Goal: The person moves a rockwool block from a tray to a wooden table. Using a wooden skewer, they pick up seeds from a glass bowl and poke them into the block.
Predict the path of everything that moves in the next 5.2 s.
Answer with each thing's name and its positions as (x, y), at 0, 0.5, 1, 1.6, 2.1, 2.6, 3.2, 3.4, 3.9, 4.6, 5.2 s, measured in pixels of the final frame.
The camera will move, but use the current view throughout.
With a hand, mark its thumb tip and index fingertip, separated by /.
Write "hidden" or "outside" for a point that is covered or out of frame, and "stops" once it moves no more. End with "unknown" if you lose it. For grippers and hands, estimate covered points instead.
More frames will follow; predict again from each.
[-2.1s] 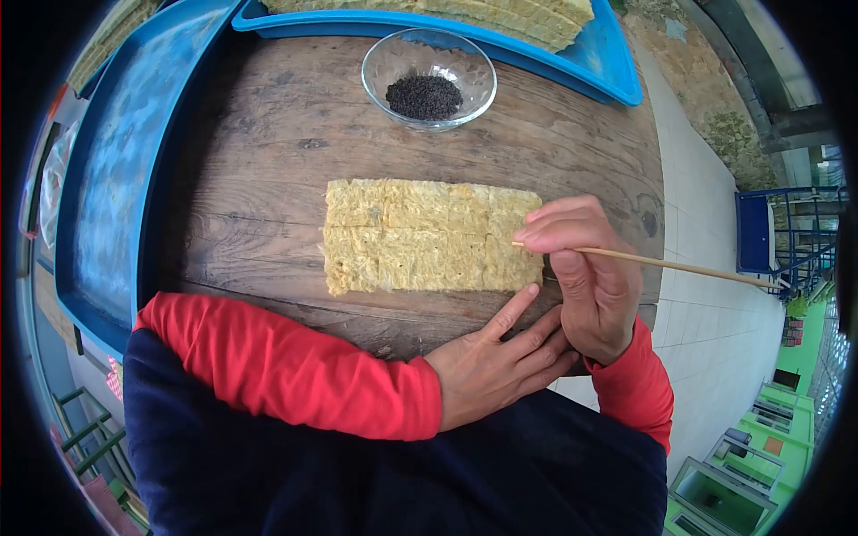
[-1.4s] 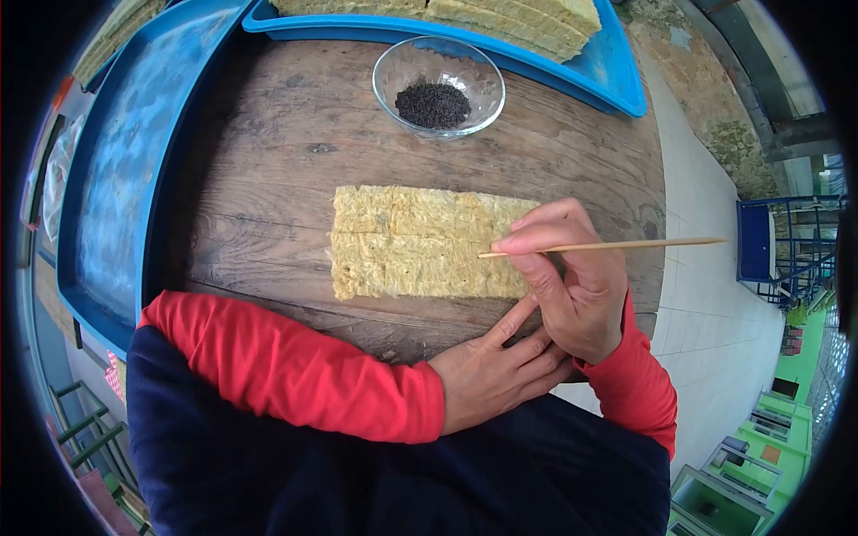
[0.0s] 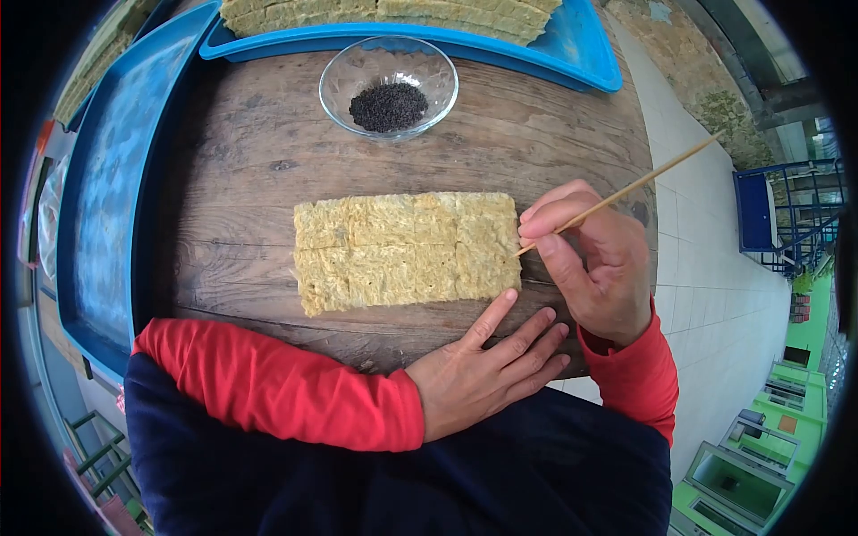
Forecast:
wooden skewer: (617, 196) (641, 159) (527, 215) (526, 207) (653, 222) (631, 249) (620, 250) (616, 249) (626, 246) (619, 271) (599, 293)
left hand: (512, 389)/(561, 358) (539, 400)/(589, 341) (461, 343)/(454, 277) (470, 345)/(455, 276) (486, 369)/(489, 289) (488, 372)/(497, 294) unknown
right hand: (538, 234)/(528, 227) (591, 223)/(575, 219) (531, 254)/(535, 243) (527, 245)/(528, 237) (609, 217)/(567, 223) (541, 253)/(538, 242) (531, 255)/(527, 245) (529, 257)/(523, 247) (537, 250)/(531, 243) (524, 277)/(519, 267) (499, 293)/(494, 277)

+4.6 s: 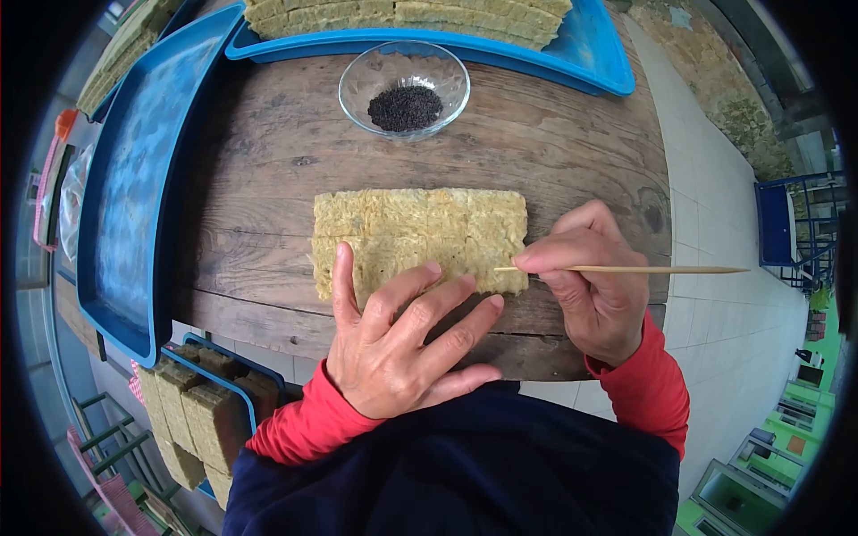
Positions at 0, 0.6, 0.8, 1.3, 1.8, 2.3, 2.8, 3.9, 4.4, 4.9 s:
wooden skewer: (622, 269) (601, 291) (598, 295) (602, 278) (614, 270) (599, 274) (627, 230) (559, 194) (558, 209) (554, 215)
right hand: (528, 273)/(522, 262) (503, 288)/(498, 271) (505, 285)/(498, 268) (506, 281)/(501, 268) (515, 276)/(508, 262) (504, 281)/(501, 271) (541, 241)/(538, 233) (479, 233)/(468, 220) (476, 240)/(468, 232) (474, 244)/(462, 236)

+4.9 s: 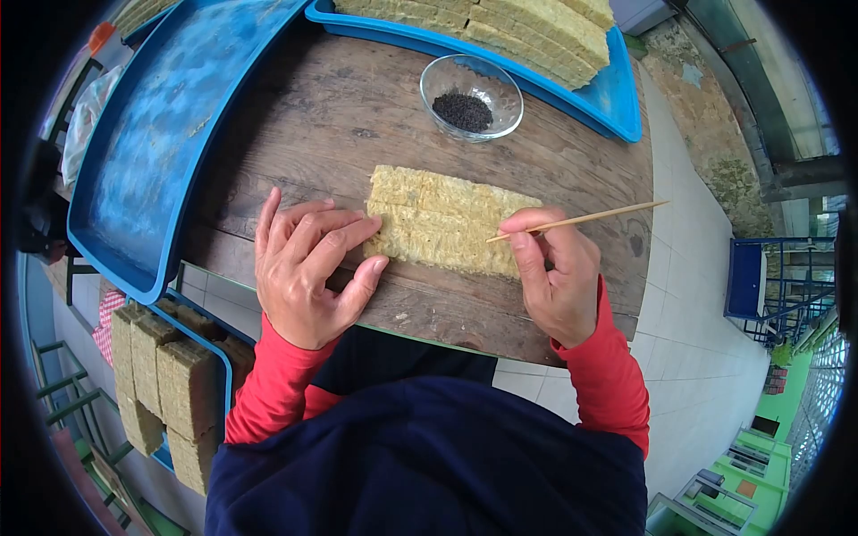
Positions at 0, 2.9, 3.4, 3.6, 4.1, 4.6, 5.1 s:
wooden skewer: (578, 220) (560, 242) (567, 234) (573, 226) (545, 180) (543, 189) (539, 195)
right hand: (511, 232)/(506, 224) (491, 248)/(484, 245) (497, 244)/(491, 240) (498, 240)/(491, 239) (481, 208)/(478, 201) (481, 210)/(477, 206) (476, 221)/(465, 215)

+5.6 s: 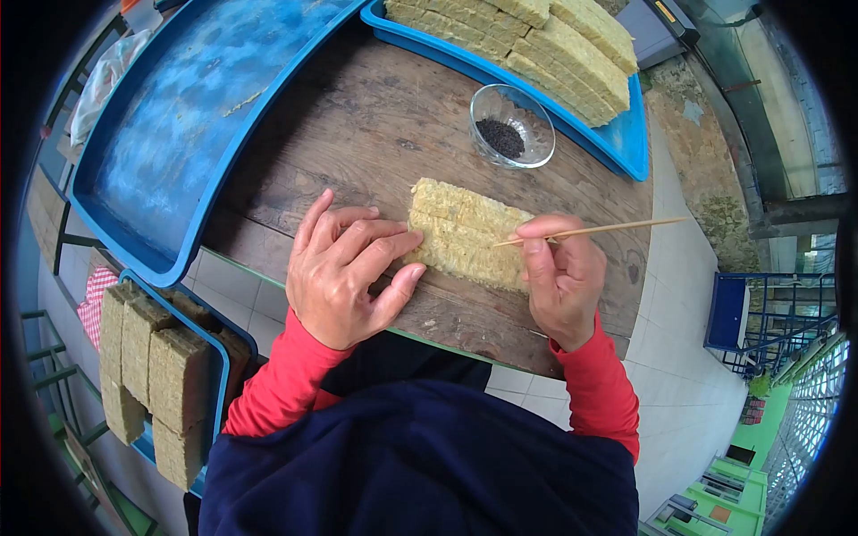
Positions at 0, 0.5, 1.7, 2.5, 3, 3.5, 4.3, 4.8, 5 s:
wooden skewer: (590, 230) (561, 235) (555, 242) (569, 232) (538, 186) (543, 207) (530, 211) (534, 203) (541, 201)
right hand: (516, 238)/(509, 231) (492, 245)/(490, 242) (487, 248)/(482, 245) (495, 244)/(489, 239) (471, 208)/(464, 201) (474, 219)/(470, 215) (470, 220)/(462, 214) (466, 219)/(461, 214) (475, 214)/(471, 210)

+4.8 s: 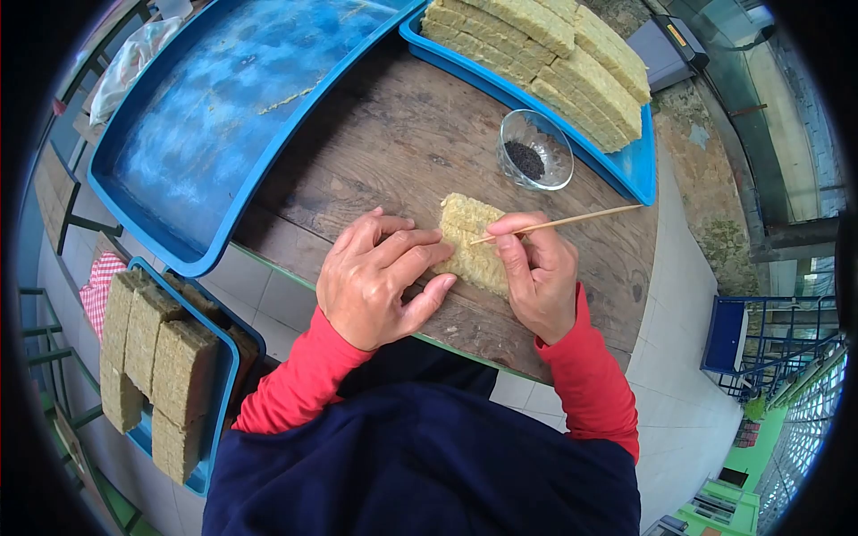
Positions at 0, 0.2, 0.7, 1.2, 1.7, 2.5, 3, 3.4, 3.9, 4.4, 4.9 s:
wooden skewer: (556, 222) (562, 221) (558, 222) (551, 225) (549, 228) (554, 236) (538, 251) (545, 247) (540, 253) (535, 255) (595, 225)
right hand: (494, 234)/(490, 229) (502, 230)/(499, 226) (497, 232)/(493, 228) (492, 236)/(487, 230) (491, 235)/(486, 234) (489, 243)/(484, 240) (475, 251)/(468, 247) (478, 247)/(475, 243) (474, 251)/(467, 249) (474, 251)/(468, 248) (546, 220)/(533, 214)

